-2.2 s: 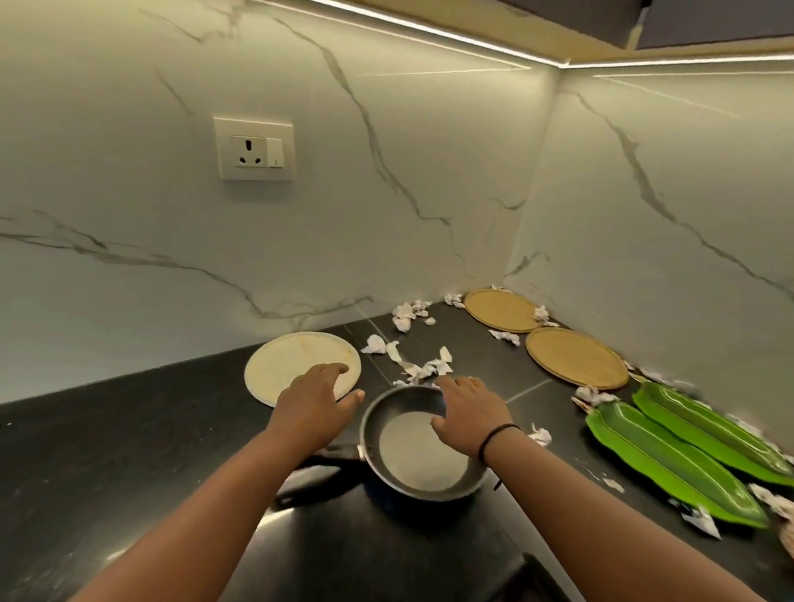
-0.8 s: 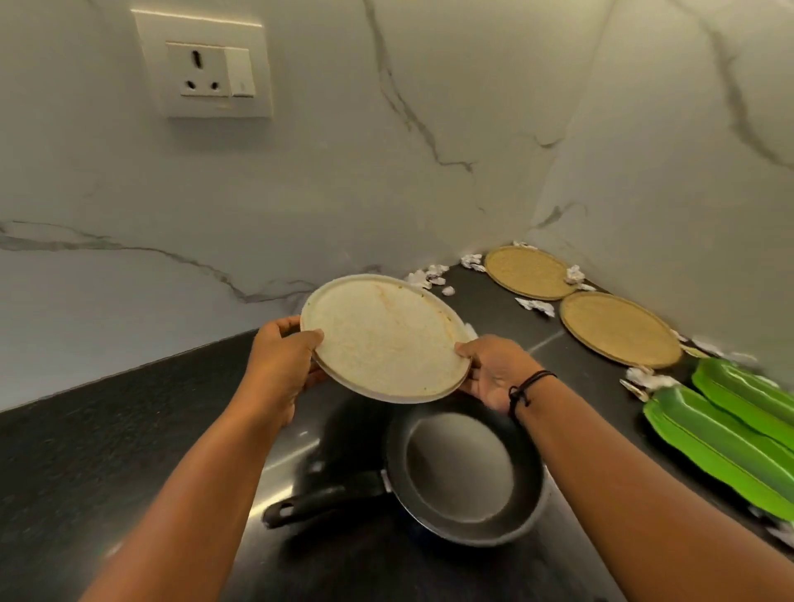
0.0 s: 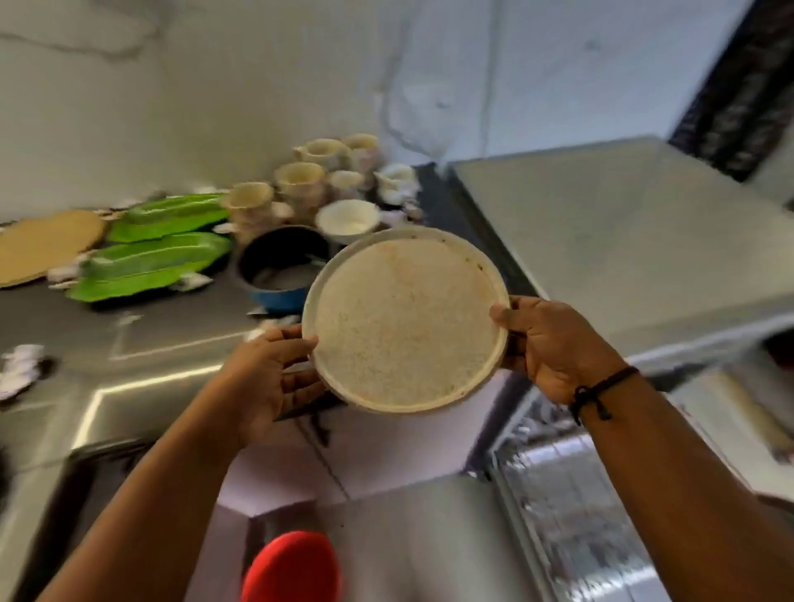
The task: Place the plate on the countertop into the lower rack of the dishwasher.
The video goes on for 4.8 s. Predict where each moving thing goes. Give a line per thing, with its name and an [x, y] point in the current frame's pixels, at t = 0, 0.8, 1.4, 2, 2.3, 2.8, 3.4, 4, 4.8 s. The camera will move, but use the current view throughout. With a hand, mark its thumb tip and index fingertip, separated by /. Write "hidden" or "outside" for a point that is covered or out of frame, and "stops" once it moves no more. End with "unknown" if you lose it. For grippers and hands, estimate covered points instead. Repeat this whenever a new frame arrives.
cream white plate: [406, 320] outside [765, 590] [763, 563] [743, 566] [738, 562] stops
left hand: [318, 341]/[326, 332] [719, 493]/[725, 491] [721, 522]/[720, 522] [721, 504]/[717, 502] [706, 510]/[699, 508] [723, 542]/[723, 512] [682, 525]/[650, 486] [376, 578]/[352, 531] outside
right hand: [491, 310]/[477, 308] outside outside outside outside outside outside/[746, 591] [451, 566]/[435, 510] [1, 345]/[3, 305]

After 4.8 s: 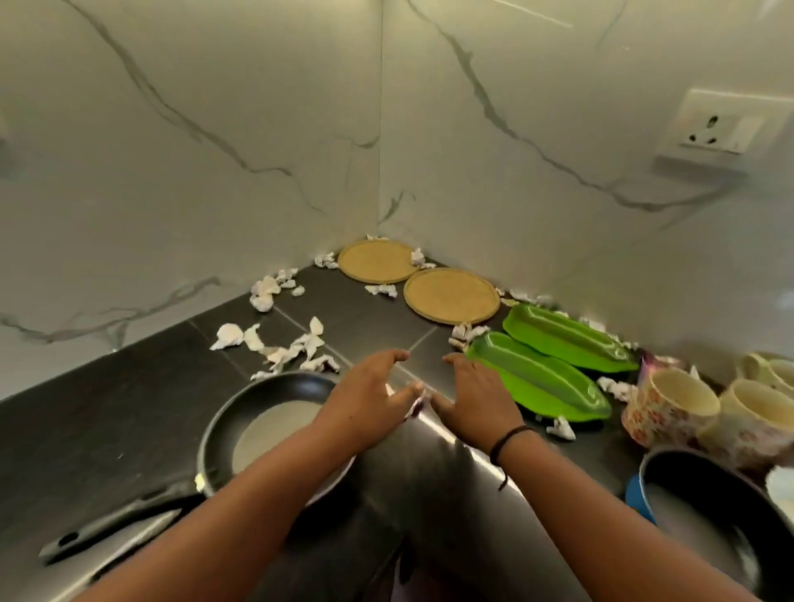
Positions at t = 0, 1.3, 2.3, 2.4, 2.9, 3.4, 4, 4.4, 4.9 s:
tan speckled plate: [452, 295] [455, 275] outside hidden hidden hidden hidden hidden hidden
left hand: [423, 382]/[410, 348] [415, 274]/[414, 270] outside outside unknown
right hand: [427, 392]/[442, 358] [502, 274]/[495, 277] unknown

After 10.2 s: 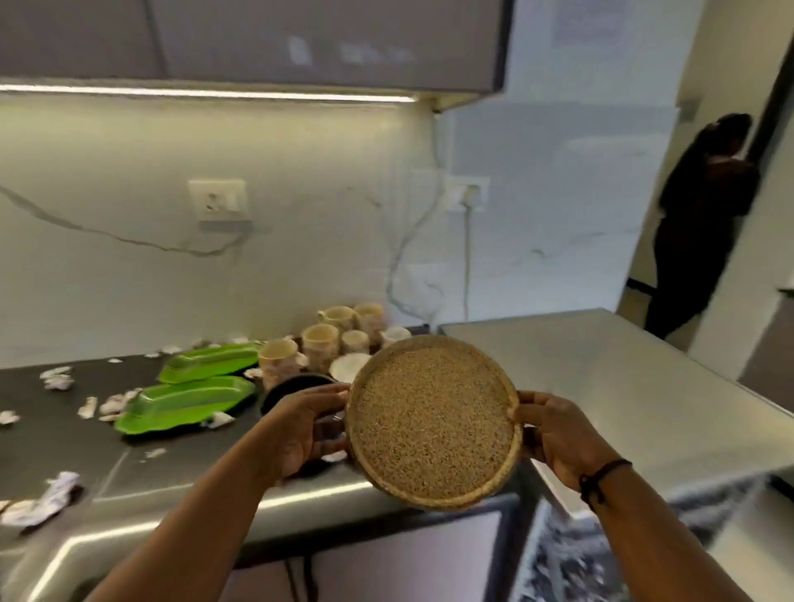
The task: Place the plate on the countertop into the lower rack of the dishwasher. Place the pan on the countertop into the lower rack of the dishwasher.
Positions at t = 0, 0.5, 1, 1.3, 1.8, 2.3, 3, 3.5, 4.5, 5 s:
tan speckled plate: [434, 422] outside outside outside outside outside outside stops
left hand: [348, 399]/[359, 391] [682, 522]/[684, 510] outside outside outside outside outside outside outside outside
right hand: [511, 416]/[497, 405] outside outside outside outside outside outside outside outside outside

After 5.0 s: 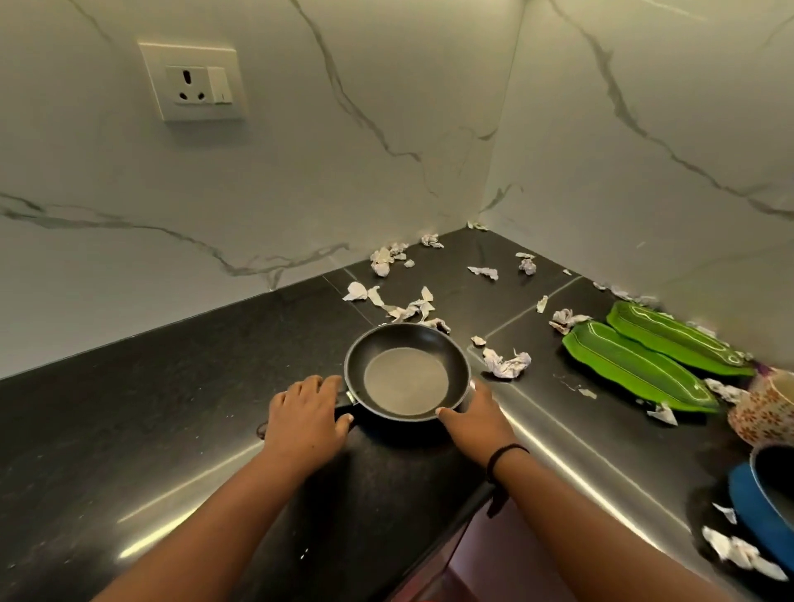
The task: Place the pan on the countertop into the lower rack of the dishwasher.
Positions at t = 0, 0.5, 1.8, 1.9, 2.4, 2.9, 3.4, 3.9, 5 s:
blue frying pan: [407, 372] [416, 353] hidden hidden hidden outside outside outside outside
left hand: [354, 409]/[339, 368] [372, 400]/[367, 388] unknown
right hand: [439, 409]/[459, 391] [465, 381]/[459, 385] unknown

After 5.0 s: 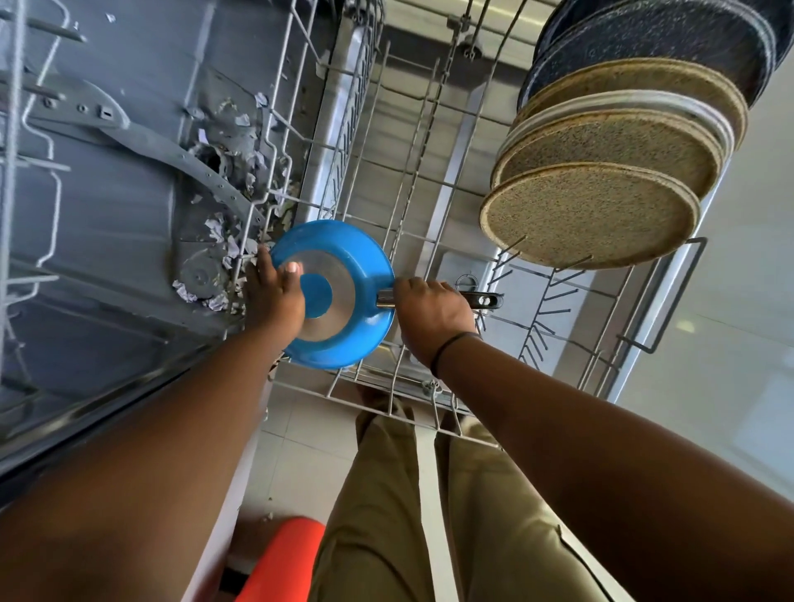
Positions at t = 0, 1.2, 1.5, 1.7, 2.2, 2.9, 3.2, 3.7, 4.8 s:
left hand: [288, 263]/[257, 244] [304, 273]/[259, 255] [299, 278]/[256, 260] [301, 279]/[254, 260] [331, 331]/[270, 287] outside outside unknown
right hand: [410, 301]/[401, 282] [412, 299]/[402, 275] [413, 290]/[400, 259] [414, 301]/[402, 258] [482, 378]/[464, 318] outside outside unknown

